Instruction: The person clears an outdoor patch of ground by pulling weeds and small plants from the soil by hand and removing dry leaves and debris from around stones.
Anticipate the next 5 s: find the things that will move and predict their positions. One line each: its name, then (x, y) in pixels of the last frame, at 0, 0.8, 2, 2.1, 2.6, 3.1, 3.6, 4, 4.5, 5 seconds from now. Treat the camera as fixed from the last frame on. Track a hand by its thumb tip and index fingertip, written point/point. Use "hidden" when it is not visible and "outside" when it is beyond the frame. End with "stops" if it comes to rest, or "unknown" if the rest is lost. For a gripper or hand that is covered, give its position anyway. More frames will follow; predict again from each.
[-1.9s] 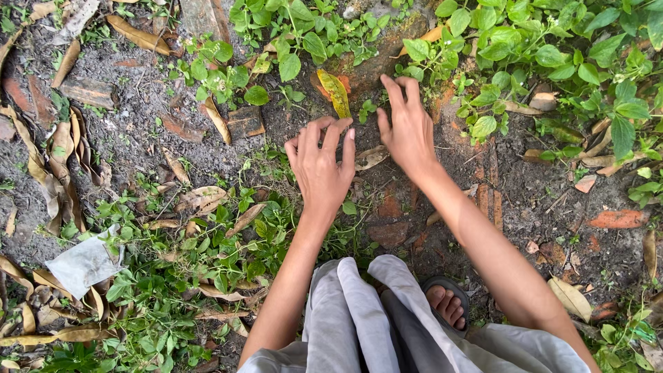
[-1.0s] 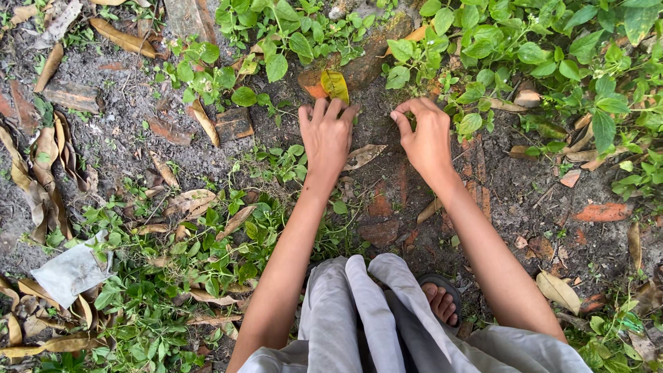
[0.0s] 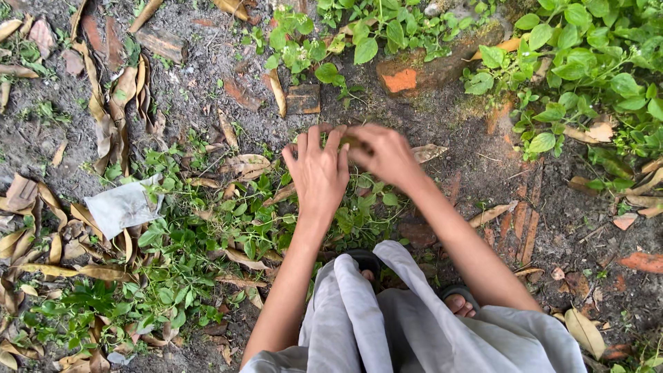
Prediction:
bunch of small weed sprigs: hidden hidden (429, 185) (434, 161) (442, 165) (425, 172) (428, 173) (429, 179) hidden hidden
leafy weed with white flowers: (295, 47) (295, 47) (295, 47) (295, 47) (295, 47) (295, 47) (295, 47) (295, 47) (295, 47) (308, 40)
left hand: (342, 147)/(339, 127) (375, 148)/(387, 123) (453, 136)/(446, 129) (436, 136)/(439, 129) (438, 140)/(443, 140) (428, 131)/(434, 129) (431, 136)/(438, 132) (437, 134)/(438, 137) (341, 155)/(324, 135) (318, 145)/(292, 110)
right hand: (355, 150)/(349, 133) (332, 183)/(331, 161) (446, 156)/(449, 140) (446, 154)/(443, 141) (502, 125)/(498, 123) (472, 125)/(461, 113) (475, 89)/(478, 86) (443, 146)/(447, 136) (353, 135)/(347, 129) (318, 88)/(299, 61)

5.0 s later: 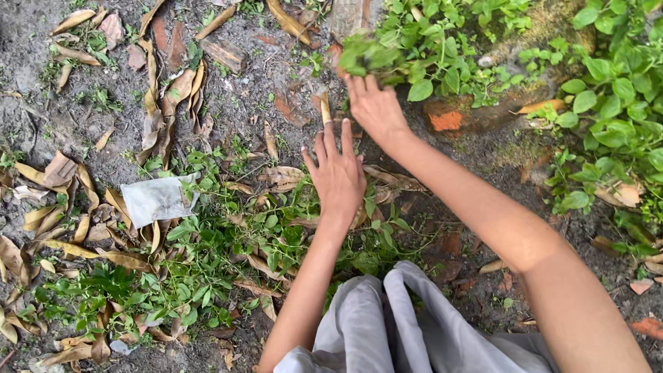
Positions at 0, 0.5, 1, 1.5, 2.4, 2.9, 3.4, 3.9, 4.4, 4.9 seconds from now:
leafy weed with white flowers: (368, 57) (417, 96) (371, 117) hidden hidden hidden hidden hidden hidden hidden
narrow curled tan leaf: (325, 107) (325, 107) (325, 107) (325, 107) (325, 107) (325, 107) (325, 107) (325, 112) (324, 117) (315, 154)
left hand: (359, 159)/(342, 122) (353, 148)/(343, 118) (349, 131)/(347, 116) (362, 158)/(349, 134) (337, 135)/(333, 121) (345, 108)/(340, 99) (369, 179)/(366, 165) (312, 88)/(304, 67) (306, 96)/(314, 76) (377, 195)/(367, 179)
right hand: (365, 103)/(352, 75) (380, 103)/(378, 97) (374, 193)/(377, 182) (416, 103)/(401, 82) (348, 225)/(353, 226) (357, 183)/(357, 178) (366, 120)/(342, 114) (371, 98)/(366, 89) (365, 126)/(365, 126) (389, 113)/(382, 109)

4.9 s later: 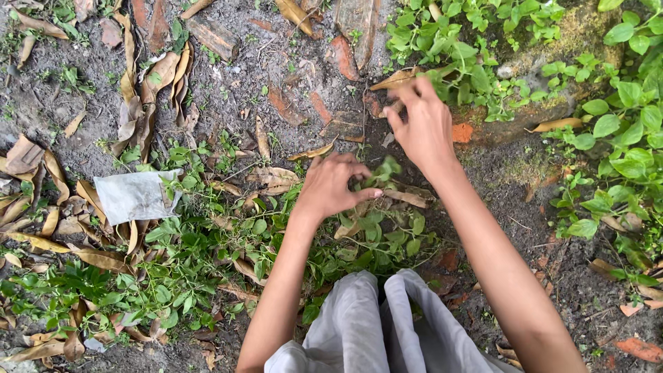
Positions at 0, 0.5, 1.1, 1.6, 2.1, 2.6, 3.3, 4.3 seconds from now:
broad-leaved green weed: (461, 79) (461, 79) (465, 66) (456, 80) (486, 54) (483, 91) (435, 194) hidden
left hand: (374, 198)/(365, 181) (362, 123)/(364, 110) (357, 86)/(356, 69) (349, 45)/(345, 42) (411, 139)/(411, 135) (420, 145)/(416, 139) (401, 194)/(390, 190) (339, 197)/(333, 194)
right hand: (391, 115)/(385, 110) (342, 193)/(345, 176) (429, 101)/(423, 87) (378, 147)/(379, 124) (471, 91)/(459, 61) (450, 114)/(454, 122) (430, 199)/(425, 178) (282, 208)/(267, 185)

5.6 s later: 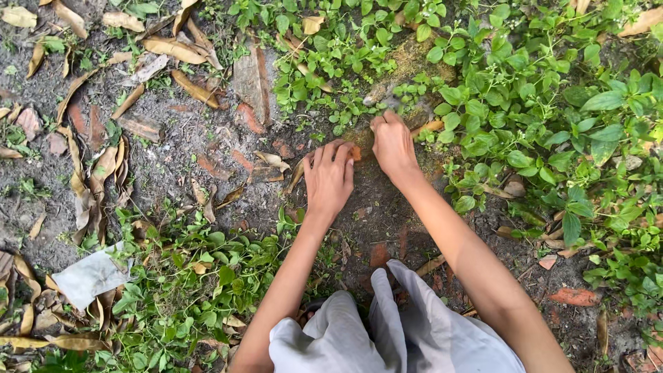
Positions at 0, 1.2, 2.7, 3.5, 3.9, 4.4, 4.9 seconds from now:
left hand: (350, 162)/(350, 146) (370, 141)/(372, 125) (379, 149)/(371, 127) (373, 148)/(368, 128) (338, 132)/(337, 122) (350, 122)/(344, 98) (342, 131)/(350, 119)
right hand: (381, 129)/(376, 126) (409, 122)/(407, 116) (381, 118)/(404, 90) (399, 187)/(386, 173) (361, 103)/(353, 91) (385, 146)/(381, 142) (381, 121)/(379, 109)

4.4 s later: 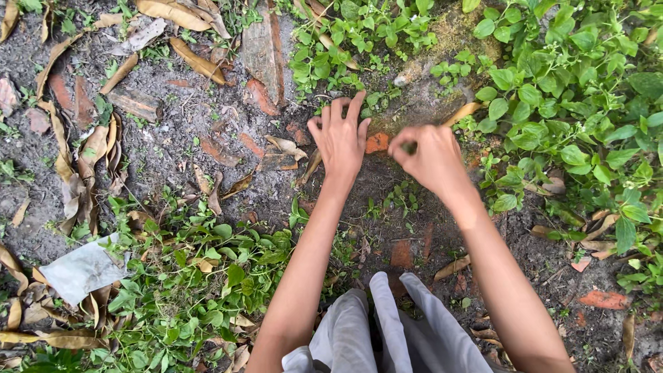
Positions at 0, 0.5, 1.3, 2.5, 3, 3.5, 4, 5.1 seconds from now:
left hand: (364, 119)/(358, 93) (354, 128)/(363, 116) (353, 118)/(346, 98) (330, 107)/(320, 92) (331, 142)/(340, 134) (377, 176)/(372, 189) (399, 135)/(388, 123) (393, 161)/(404, 142)
right hand: (403, 148)/(398, 143) (400, 120)/(397, 107) (382, 170)/(376, 162) (366, 179)/(362, 165) (370, 90)/(370, 76) (386, 131)/(374, 132) (388, 58)/(386, 50) (384, 214)/(399, 167)

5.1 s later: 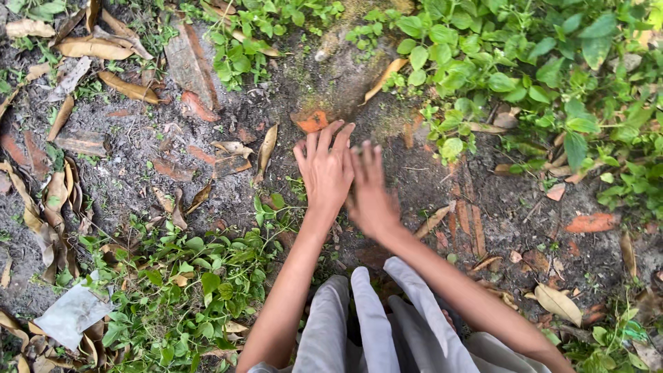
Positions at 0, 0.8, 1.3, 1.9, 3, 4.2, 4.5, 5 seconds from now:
left hand: (343, 145)/(347, 125) (411, 170)/(420, 156) (415, 166)/(425, 156) (401, 166)/(409, 155) (418, 175)/(425, 164) (409, 169)/(422, 154) (405, 167)/(414, 155) (405, 167)/(412, 156)
right hand: (356, 200)/(357, 151) (448, 174)/(454, 156) (388, 237)/(387, 230) (451, 160)/(452, 159) (451, 185)/(437, 178) (396, 223)/(395, 219) (435, 172)/(425, 132) (445, 157)/(446, 154)

